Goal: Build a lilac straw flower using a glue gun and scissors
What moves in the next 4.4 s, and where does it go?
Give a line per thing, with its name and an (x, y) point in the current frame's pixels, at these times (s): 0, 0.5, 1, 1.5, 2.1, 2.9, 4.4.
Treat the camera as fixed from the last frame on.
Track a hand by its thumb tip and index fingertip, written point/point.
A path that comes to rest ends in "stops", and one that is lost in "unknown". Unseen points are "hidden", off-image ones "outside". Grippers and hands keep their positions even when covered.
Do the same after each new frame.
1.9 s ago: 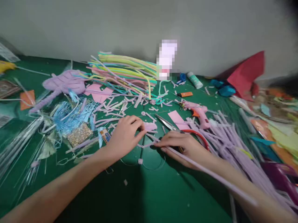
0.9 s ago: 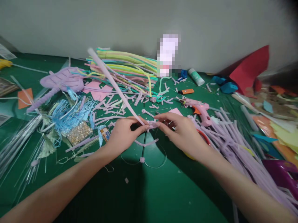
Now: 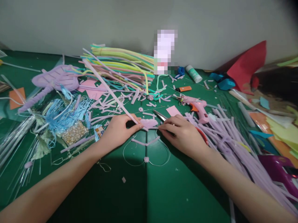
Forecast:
long lilac pipe cleaner: (113, 94) (110, 96) (121, 114) (114, 118) (112, 120) (109, 124) (104, 117)
left hand: (144, 125)/(143, 126) (145, 124)/(143, 125) (140, 123)/(140, 105) (146, 131)/(144, 133) (147, 131)/(143, 132) (142, 128)/(139, 133) (140, 129)/(137, 126)
right hand: (161, 129)/(158, 130) (154, 128)/(151, 120) (149, 129)/(147, 130) (155, 131)/(154, 134) (154, 131)/(154, 131) (158, 130)/(156, 133) (156, 130)/(155, 127)

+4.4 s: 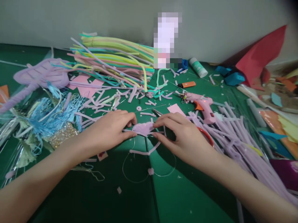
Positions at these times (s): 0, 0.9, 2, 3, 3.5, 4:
long lilac pipe cleaner: (95, 120) (93, 110) (81, 107) (105, 114) (107, 100) (106, 103)
wire frame with lilac pipe cleaner pieces: (148, 151) (147, 162) (142, 155) stops
scissors with red and yellow handles: (201, 132) (201, 132) (182, 137) (197, 135) (188, 163) (182, 177)
left hand: (137, 132)/(134, 128) (133, 131)/(135, 138) (77, 106)/(73, 102) (132, 131)/(128, 133) (134, 128)/(131, 131) (131, 125)/(128, 128)
right hand: (156, 133)/(154, 130) (139, 147)/(143, 133) (174, 116)/(168, 116) (182, 141)/(184, 129) (180, 148)/(174, 168) (212, 152)/(159, 183)

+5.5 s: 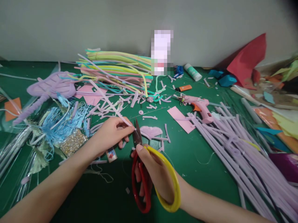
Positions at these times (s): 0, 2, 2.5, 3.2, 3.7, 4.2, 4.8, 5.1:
long lilac pipe cleaner: (112, 106) (104, 113) (124, 130) (165, 148) (164, 147) (165, 148) (164, 147) (168, 158)
wire frame with lilac pipe cleaner pieces: (151, 140) (151, 140) (151, 140) (151, 140) (151, 154) (149, 155) (148, 155) (147, 158)
scissors with red and yellow handles: (147, 162) (196, 145) (195, 164) stops
left hand: (135, 128)/(133, 132) (139, 131)/(133, 133) (159, 164)/(155, 168) (143, 141)/(145, 140) (143, 141)/(142, 145) (141, 143)/(144, 139) (137, 139)/(136, 141) (139, 141)/(143, 138)
right hand: (133, 144)/(135, 161) (193, 144)/(197, 143) (152, 155)/(151, 140) (191, 154)/(187, 157) (177, 148)/(171, 150) (178, 151)/(175, 152) (174, 149)/(169, 152) (169, 159)/(161, 160)

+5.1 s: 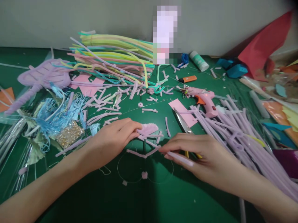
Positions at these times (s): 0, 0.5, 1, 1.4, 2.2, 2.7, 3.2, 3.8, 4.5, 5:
long lilac pipe cleaner: (167, 153) (158, 144) (153, 131) (147, 133) (144, 130) (143, 131) (146, 133) (153, 133) (149, 132) (149, 131)
wire frame with lilac pipe cleaner pieces: (144, 152) (145, 154) (147, 152) (148, 151) (150, 151) (149, 151) (153, 149) (155, 149) stops
left hand: (137, 134)/(141, 131) (141, 131)/(139, 131) (143, 136)/(145, 129) (147, 133)/(147, 124) (148, 130)/(149, 133) (146, 130)/(144, 136) (141, 134)/(138, 136) (153, 132)/(152, 133) (146, 133)/(141, 139) (148, 133)/(148, 139)
right hand: (168, 154)/(159, 155) (160, 142)/(153, 147) (155, 135)/(152, 136) (153, 134)/(149, 138) (151, 134)/(152, 136) (153, 130)/(156, 132) (164, 131)/(163, 130) (155, 126)/(152, 125) (158, 128)/(156, 127) (157, 123)/(157, 126)

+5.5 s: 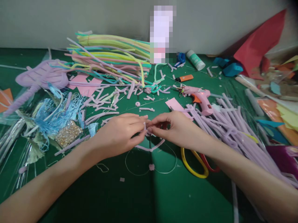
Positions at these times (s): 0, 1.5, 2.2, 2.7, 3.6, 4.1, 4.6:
long lilac pipe cleaner: (146, 129) (146, 127) (148, 121) (147, 120) (143, 127) (146, 129) (147, 128)
left hand: (145, 130)/(146, 132) (145, 128)/(145, 127) (148, 126)/(147, 112) (150, 128)/(149, 130) (146, 128)/(146, 129) (142, 134)/(146, 134) (145, 131)/(142, 135)
right hand: (149, 129)/(145, 131) (154, 123)/(150, 125) (152, 126)/(152, 127) (151, 124)/(151, 126) (147, 129)/(148, 131) (156, 132)/(155, 134) (151, 132)/(150, 133)

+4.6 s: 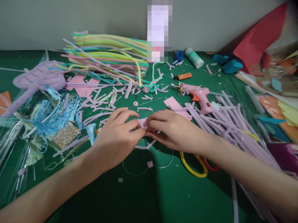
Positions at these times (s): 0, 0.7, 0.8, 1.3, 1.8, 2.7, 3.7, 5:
long lilac pipe cleaner: (144, 128) (143, 132) (143, 132) (144, 133) (144, 132) (141, 132) (137, 131) (130, 132)
wire frame with lilac pipe cleaner pieces: (148, 146) (145, 145) (145, 146) (145, 146) (145, 147) (144, 147) (141, 145) (142, 146)
left hand: (142, 131)/(140, 136) (132, 131)/(138, 134) (132, 131)/(138, 134) (137, 135)/(142, 135) (140, 132)/(144, 132) (138, 131)/(144, 126) (117, 131)/(114, 135) (120, 132)/(123, 125)
right hand: (148, 132)/(148, 133) (154, 131)/(154, 135) (153, 131)/(153, 135) (150, 134)/(149, 133) (149, 133)/(148, 133) (146, 131)/(146, 131) (159, 131)/(159, 133) (144, 129)/(136, 119)

